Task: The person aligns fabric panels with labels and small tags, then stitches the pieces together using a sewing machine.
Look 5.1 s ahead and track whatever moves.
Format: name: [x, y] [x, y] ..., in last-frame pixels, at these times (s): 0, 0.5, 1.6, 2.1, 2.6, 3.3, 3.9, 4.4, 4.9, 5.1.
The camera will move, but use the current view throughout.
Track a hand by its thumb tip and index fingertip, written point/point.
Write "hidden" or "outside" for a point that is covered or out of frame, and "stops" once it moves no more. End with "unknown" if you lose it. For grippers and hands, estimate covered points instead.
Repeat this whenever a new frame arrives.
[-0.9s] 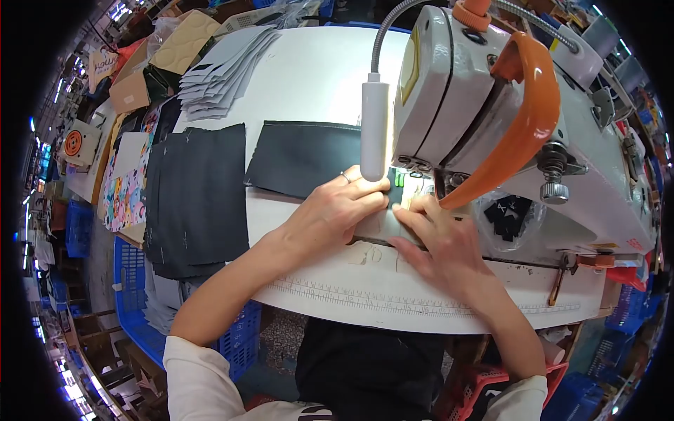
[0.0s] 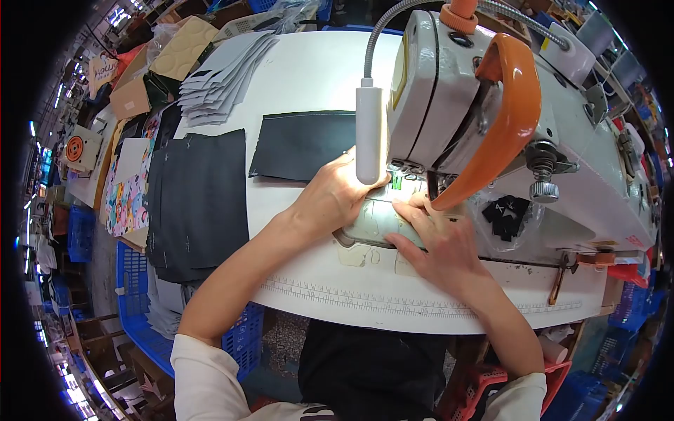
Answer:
black rectangular fabric panel: [321, 148] [316, 149] [353, 252] [354, 253] [353, 252] [350, 252] [354, 201] [354, 200] [354, 197] [356, 181]
left hand: [368, 191]/[385, 178] [217, 195]/[213, 177] [368, 242]/[374, 207] [367, 250]/[383, 228] [365, 261]/[385, 249] [378, 268]/[386, 212] [383, 208]/[374, 169] [368, 281]/[379, 262] [368, 256]/[381, 228] [371, 239]/[380, 211]
right hand: [393, 238]/[398, 206] [292, 231]/[289, 184] [415, 265]/[407, 242] [409, 286]/[399, 269] [401, 299]/[394, 284] [397, 309]/[388, 290] [402, 258]/[394, 239] [411, 288]/[401, 267] [400, 291]/[390, 275] [401, 273]/[393, 258]

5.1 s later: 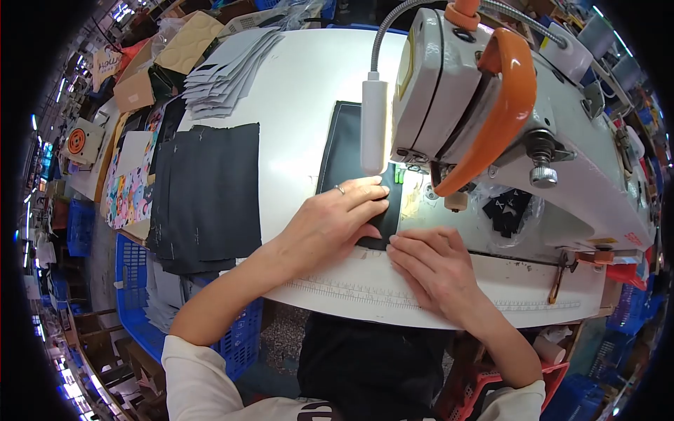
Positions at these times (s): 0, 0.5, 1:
black rectangular fabric panel: [359, 174] [359, 130] [358, 112]
left hand: [373, 232]/[383, 204] [379, 181]/[378, 169] [379, 167]/[376, 159]
right hand: [402, 266]/[395, 251] [404, 225]/[402, 205] [402, 222]/[402, 201]

